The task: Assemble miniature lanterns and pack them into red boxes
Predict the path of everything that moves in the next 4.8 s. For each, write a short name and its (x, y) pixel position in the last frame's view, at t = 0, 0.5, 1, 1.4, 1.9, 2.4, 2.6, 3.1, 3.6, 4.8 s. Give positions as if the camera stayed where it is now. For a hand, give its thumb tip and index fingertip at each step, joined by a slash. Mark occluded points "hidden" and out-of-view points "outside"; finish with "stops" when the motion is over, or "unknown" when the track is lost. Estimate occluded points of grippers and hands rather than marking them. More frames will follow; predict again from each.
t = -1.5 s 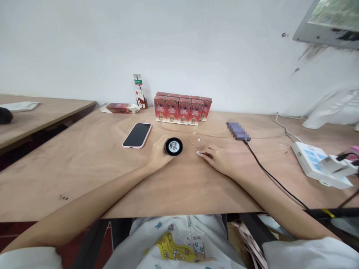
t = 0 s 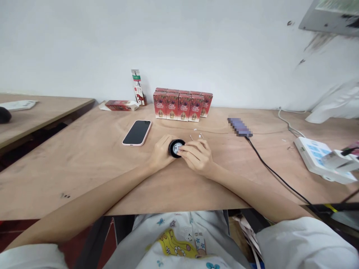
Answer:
tiny white plastic tab: (200, 137) (200, 137) (200, 137) (200, 137) hidden hidden hidden (205, 138) (201, 136) (184, 151)
right hand: (181, 153)/(178, 156) (181, 152)/(180, 153) (178, 157)/(181, 152) (175, 162)/(180, 151) (199, 135)/(195, 133) (205, 137)/(203, 138) (206, 137)/(205, 140) (205, 139)/(206, 140) (202, 135)/(203, 136) (186, 149)/(186, 151)

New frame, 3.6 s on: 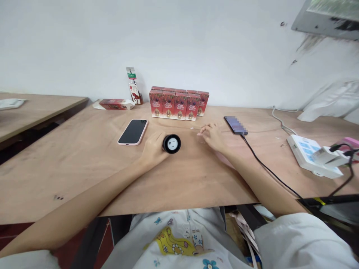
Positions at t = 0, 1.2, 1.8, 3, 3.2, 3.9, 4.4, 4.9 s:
black miniature lantern: (172, 143) (176, 149) (175, 151) (166, 137) (158, 129) (158, 129) (169, 140) (169, 140)
tiny white plastic tab: (198, 134) (180, 150) (179, 151) hidden hidden hidden hidden hidden
thin wire lantern handle: (199, 140) hidden hidden hidden hidden (207, 136) (189, 137) (188, 138)
left hand: (172, 144)/(172, 139) (178, 148)/(177, 142) (178, 149)/(178, 143) (170, 139)/(164, 128) (164, 131)/(156, 121) (152, 122)/(153, 124) (167, 133)/(169, 134) (166, 133)/(168, 135)
right hand: (199, 133)/(200, 135) (183, 147)/(183, 149) (180, 148)/(182, 151) (193, 141)/(191, 136) (197, 137)/(197, 133) (204, 142)/(206, 133) (184, 148)/(187, 128) (184, 150)/(186, 130)

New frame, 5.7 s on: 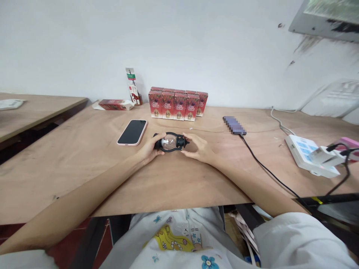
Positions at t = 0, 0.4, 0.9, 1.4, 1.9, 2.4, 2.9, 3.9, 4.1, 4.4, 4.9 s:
black miniature lantern: (170, 142) (171, 143) (170, 144) (169, 140) (169, 138) (172, 140) (181, 130) (193, 133) stops
thin wire lantern handle: (187, 140) (187, 140) (185, 140) (183, 137) (183, 135) (189, 134) (182, 131) (191, 136) (191, 136) hidden hidden
red lantern box with white flaps: (113, 105) (113, 105) (113, 105) (113, 105) (113, 105) (113, 105) (113, 105) (116, 106) (123, 113) (149, 138) (157, 150)
left hand: (166, 135)/(170, 136) (168, 137)/(168, 138) (167, 137)/(162, 142) (167, 138)/(162, 143) (165, 138)/(163, 142) (173, 142)/(165, 139) (182, 143)/(177, 140) (115, 102)/(113, 98) (126, 110)/(120, 103) (147, 135)/(151, 136) (170, 158)/(178, 138)
right hand: (183, 152)/(182, 134) (184, 151)/(182, 135) (185, 152)/(182, 134) (187, 146)/(181, 131) (186, 146)/(182, 128) (192, 141)/(192, 134) (187, 135)/(179, 134) (185, 154)/(181, 161) (180, 156)/(176, 149) (166, 156)/(172, 140) (183, 149)/(178, 153)

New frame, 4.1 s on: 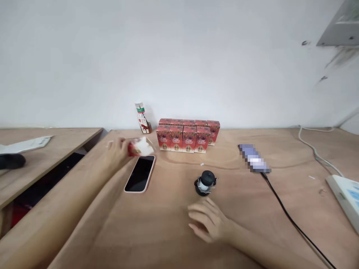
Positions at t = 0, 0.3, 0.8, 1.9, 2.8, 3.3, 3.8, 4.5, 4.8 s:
black miniature lantern: (205, 183) (205, 183) (205, 183) (205, 183) (205, 183) (205, 183) (205, 183) (217, 182) (182, 209)
red lantern box with white flaps: (134, 148) (158, 185) (167, 201) (163, 203) (165, 206) (169, 209) (172, 189) (183, 193) (184, 196)
left hand: (136, 150)/(130, 144) (155, 192)/(160, 194) (181, 222)/(189, 195) (178, 221)/(184, 206) (186, 228)/(188, 220) (190, 239)/(191, 233) (171, 227)/(150, 195) (185, 208)/(163, 191) (186, 210)/(167, 190)
right hand: (193, 228)/(188, 217) (176, 222)/(183, 199) (196, 209)/(191, 212) (197, 222)/(196, 213) (188, 224)/(191, 211) (186, 234)/(187, 200) (180, 229)/(167, 229) (212, 186)/(226, 166) (178, 212)/(191, 171)

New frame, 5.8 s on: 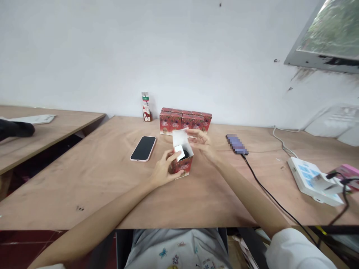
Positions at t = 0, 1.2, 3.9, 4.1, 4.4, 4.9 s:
red lantern box with white flaps: (182, 162) (181, 161) hidden hidden hidden (205, 128)
left hand: (182, 170)/(180, 152) (182, 171)/(171, 143) (153, 110)/(161, 113) (155, 110)/(162, 113) (153, 112)/(161, 114) (145, 107)/(154, 111)
right hand: (189, 144)/(187, 132) (187, 159)/(183, 156) unknown

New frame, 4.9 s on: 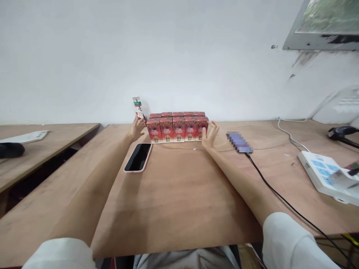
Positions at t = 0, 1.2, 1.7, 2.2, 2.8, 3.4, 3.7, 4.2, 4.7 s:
red lantern box with white flaps: (154, 131) (154, 130) (152, 129) (162, 137) (176, 159) stops
left hand: (136, 113)/(147, 116) (157, 136)/(144, 122) (160, 133)/(149, 131) (161, 146)/(152, 130) (174, 167)/(174, 151) (173, 169)/(172, 153) stops
right hand: (203, 128)/(205, 121) (176, 147)/(171, 141) (177, 152)/(174, 149) (197, 155)/(195, 151) (215, 148)/(210, 142) (188, 164)/(187, 152) (189, 163)/(187, 150) (199, 158)/(189, 153) (191, 161)/(192, 164)

